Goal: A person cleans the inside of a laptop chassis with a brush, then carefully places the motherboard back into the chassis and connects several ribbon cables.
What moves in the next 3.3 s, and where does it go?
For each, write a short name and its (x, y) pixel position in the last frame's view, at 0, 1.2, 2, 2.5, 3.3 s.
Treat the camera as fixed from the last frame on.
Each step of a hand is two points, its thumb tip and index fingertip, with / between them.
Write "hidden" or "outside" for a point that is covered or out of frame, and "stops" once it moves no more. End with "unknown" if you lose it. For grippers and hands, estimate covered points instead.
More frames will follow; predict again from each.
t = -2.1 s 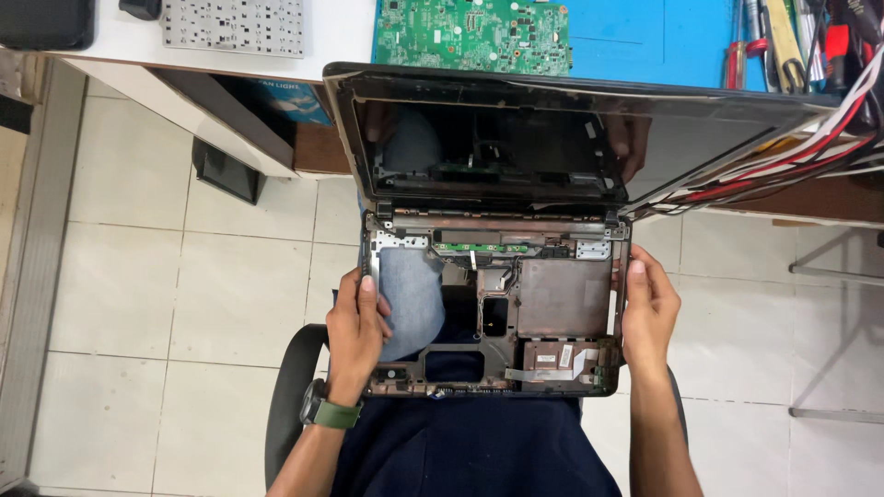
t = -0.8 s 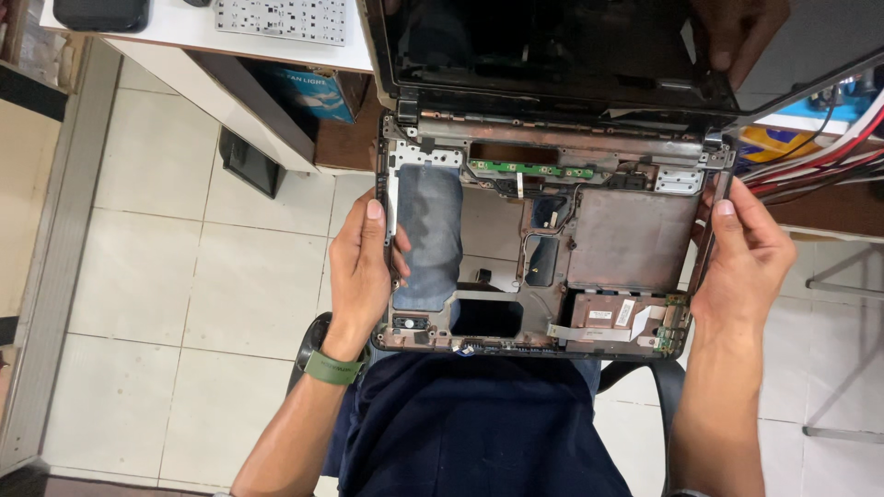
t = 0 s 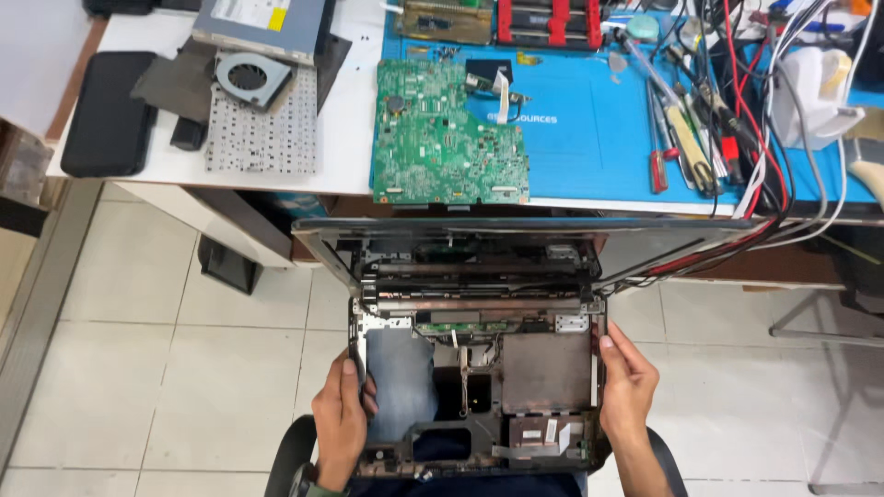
open laptop chassis with screen: (479, 331) (480, 326) (481, 321) (479, 318) (482, 310)
left hand: (349, 366)/(361, 344) (362, 366)/(362, 355) (351, 367)/(366, 358) (351, 358)/(356, 349) (411, 83)/(383, 75)
right hand: (605, 341)/(611, 325) (462, 169)/(454, 105) (472, 209)/(451, 99) (465, 209)/(448, 89) (467, 216)/(452, 80)

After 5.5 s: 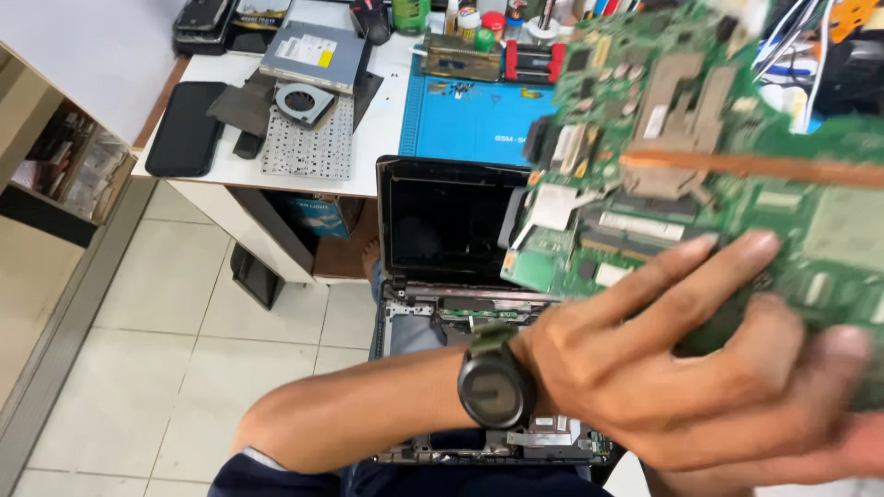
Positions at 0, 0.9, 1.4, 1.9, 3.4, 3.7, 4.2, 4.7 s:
green laptop motherboard: (704, 179) (511, 366) (500, 401) (499, 405) (516, 374) (512, 374) (513, 376) (506, 378)
left hand: (756, 428)/(806, 353) (451, 356)/(426, 328) (448, 377)/(424, 356) (457, 384)/(453, 365) (472, 370)/(470, 331) (453, 333)/(470, 339) (432, 341)/(428, 325) (414, 341)/(413, 342)
right hand: (846, 429)/(770, 324) (593, 404)/(558, 377) (581, 379)/(585, 352) (556, 386)/(576, 352) (581, 354)/(593, 338) (571, 358)/(583, 344) (568, 358)/(581, 344) (556, 356)/(564, 345)

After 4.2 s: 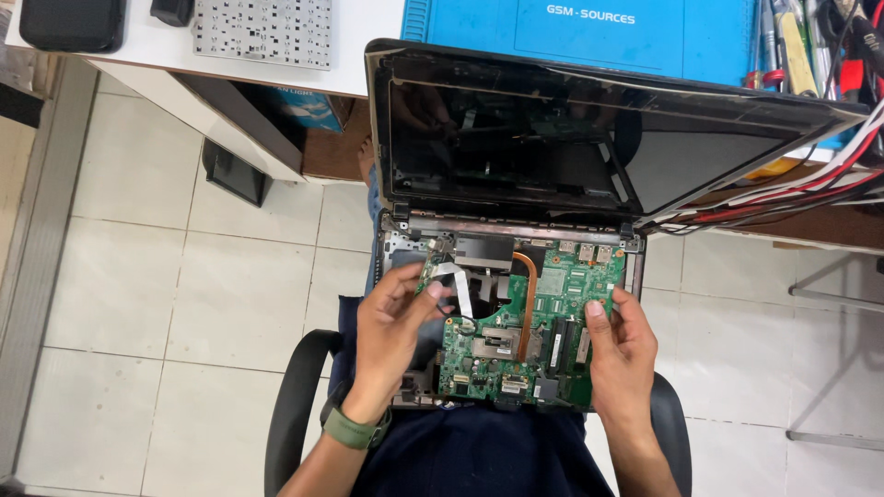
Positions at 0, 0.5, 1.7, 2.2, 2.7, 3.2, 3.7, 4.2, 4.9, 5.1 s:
green laptop motherboard: (530, 329) (521, 328) (497, 351) (493, 349) (502, 345) (504, 313) (500, 313) (556, 312) (502, 363) (487, 363)
left hand: (438, 290)/(434, 268) (417, 286)/(414, 284) (399, 303)/(391, 283) (387, 303)/(388, 276) (397, 314)/(390, 265) (397, 270)/(377, 242) (397, 268)/(378, 243) (425, 284)/(409, 228) (398, 263)/(436, 235) (362, 259)/(424, 239)
right hand: (594, 308)/(609, 289) (580, 304)/(589, 288) (554, 321)/(558, 303) (549, 322)/(556, 305) (562, 321)/(572, 304) (564, 285)/(569, 270) (560, 285)/(564, 272) (621, 318)/(626, 296) (523, 453)/(495, 430) (497, 472)/(466, 422)

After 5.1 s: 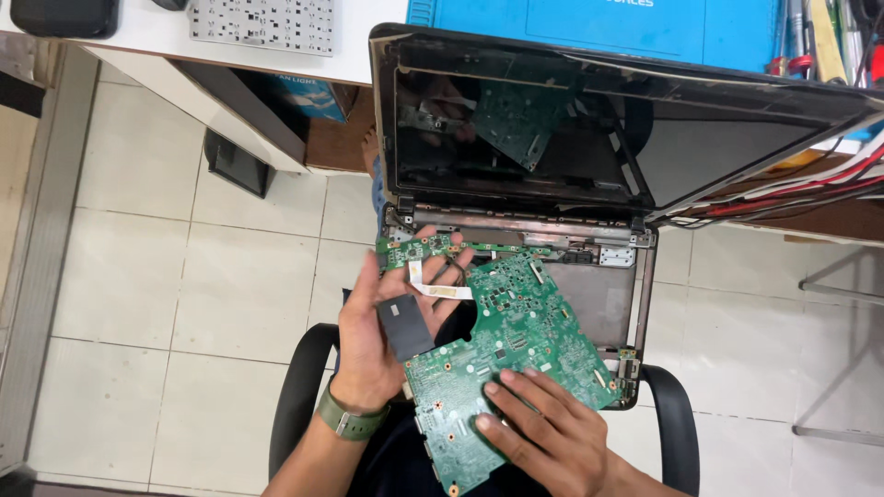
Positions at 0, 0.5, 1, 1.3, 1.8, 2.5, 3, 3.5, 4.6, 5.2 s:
green laptop motherboard: (500, 359) (489, 352) (482, 358) (484, 354) (484, 353) (469, 369) (472, 360) (472, 351) (477, 346) (477, 335)
left hand: (371, 252)/(434, 231) (409, 256)/(451, 264) (409, 254)/(450, 276) (407, 255)/(425, 246) (416, 262)/(422, 244) (420, 278)/(400, 244) (427, 257)/(405, 224) (426, 258)/(405, 221) (488, 265)/(489, 271) (430, 222)/(442, 200)
right hand: (511, 470)/(478, 419) (472, 492)/(462, 394) (557, 320)/(552, 308) (564, 315)/(563, 302) (563, 315)/(559, 302) (546, 338)/(534, 330) (545, 318)/(536, 307) (543, 313)/(533, 308) (547, 306)/(535, 300) (549, 301)/(539, 292)

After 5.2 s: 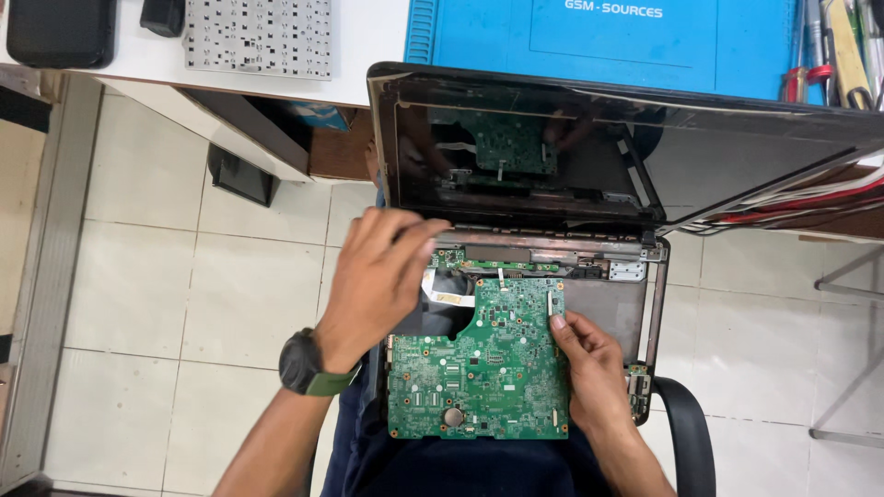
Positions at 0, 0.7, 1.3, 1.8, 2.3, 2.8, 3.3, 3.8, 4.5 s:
left hand: (430, 247)/(442, 224) (410, 285)/(417, 239) (410, 277)/(417, 251) (416, 281)/(421, 253) (413, 327)/(379, 281) (377, 319)/(383, 292) (404, 370)/(399, 335) (431, 428)/(416, 411) (444, 422)/(454, 429)
right hand: (553, 321)/(543, 311) (549, 323)/(546, 320) (548, 324)/(541, 320) (549, 326)/(540, 321) (546, 332)/(537, 323) (553, 332)/(562, 306) (551, 328)/(552, 304) (550, 321)/(556, 301) (548, 317)/(556, 298)

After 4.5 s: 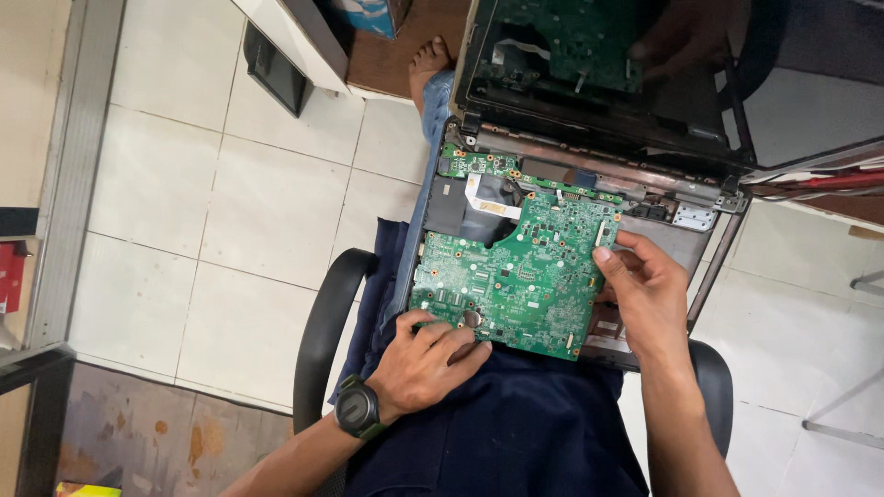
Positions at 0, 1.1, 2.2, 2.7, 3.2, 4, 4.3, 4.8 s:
left hand: (476, 339)/(487, 346) (485, 343)/(487, 362) (460, 331)/(478, 333) (463, 331)/(484, 332) (475, 340)/(481, 333) (465, 325)/(478, 325) stops

